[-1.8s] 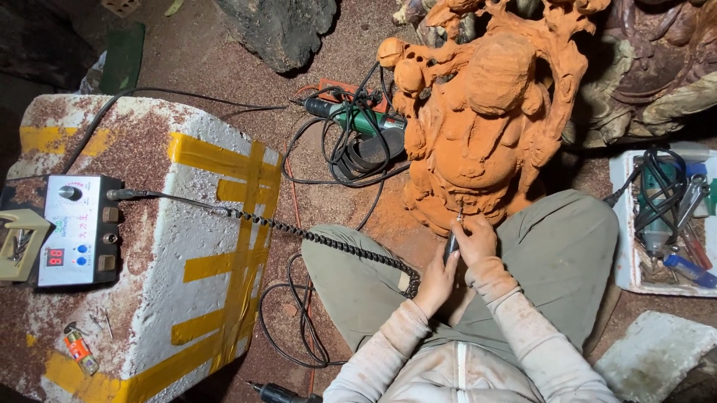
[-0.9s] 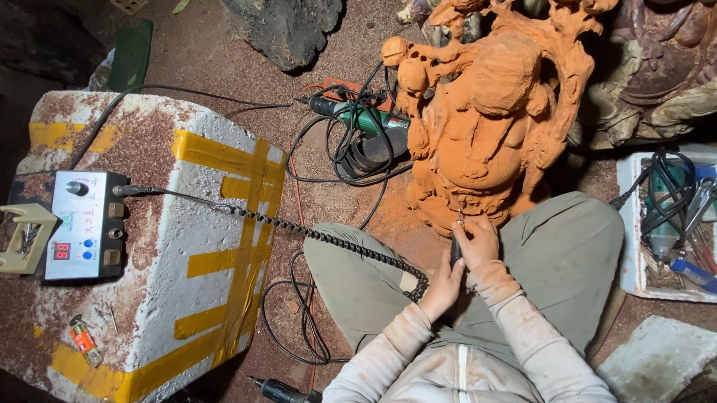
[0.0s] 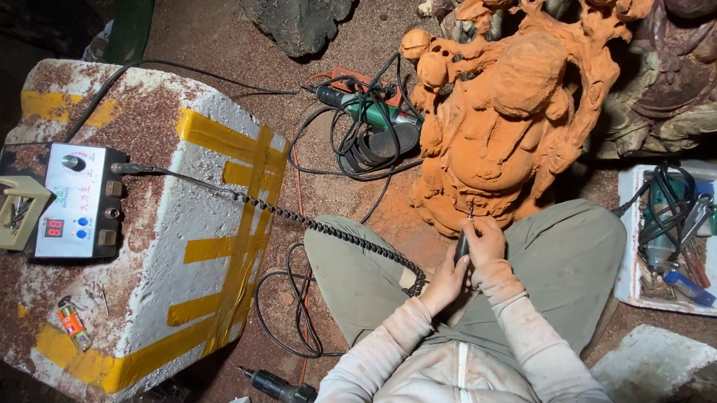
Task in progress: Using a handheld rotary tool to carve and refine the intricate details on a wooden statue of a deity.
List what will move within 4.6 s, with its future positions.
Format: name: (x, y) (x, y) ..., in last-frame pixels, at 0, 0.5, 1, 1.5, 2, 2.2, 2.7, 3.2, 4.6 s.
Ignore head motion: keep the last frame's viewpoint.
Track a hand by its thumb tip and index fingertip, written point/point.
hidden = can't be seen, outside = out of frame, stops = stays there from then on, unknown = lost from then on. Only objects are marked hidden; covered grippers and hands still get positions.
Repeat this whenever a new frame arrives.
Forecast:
black rotary carving handpiece with coiled cord: (463, 246) (462, 247) (462, 246) (460, 249) (462, 244) (463, 244) (462, 243) (477, 244) (477, 244)
left hand: (464, 257)/(466, 255) (465, 258)/(465, 253) (466, 258)/(465, 249) (466, 258)/(464, 249) (467, 254)/(469, 254) (466, 254)/(469, 250) (466, 251)/(466, 240) (487, 253)/(481, 246) (484, 253)/(481, 244)
right hand: (463, 219)/(468, 237) (461, 219)/(467, 237) (462, 220)/(468, 236) (464, 219)/(469, 236) (464, 215)/(469, 232) (462, 217)/(468, 232) (464, 213)/(469, 233) (475, 211)/(479, 223) (470, 212)/(473, 224)

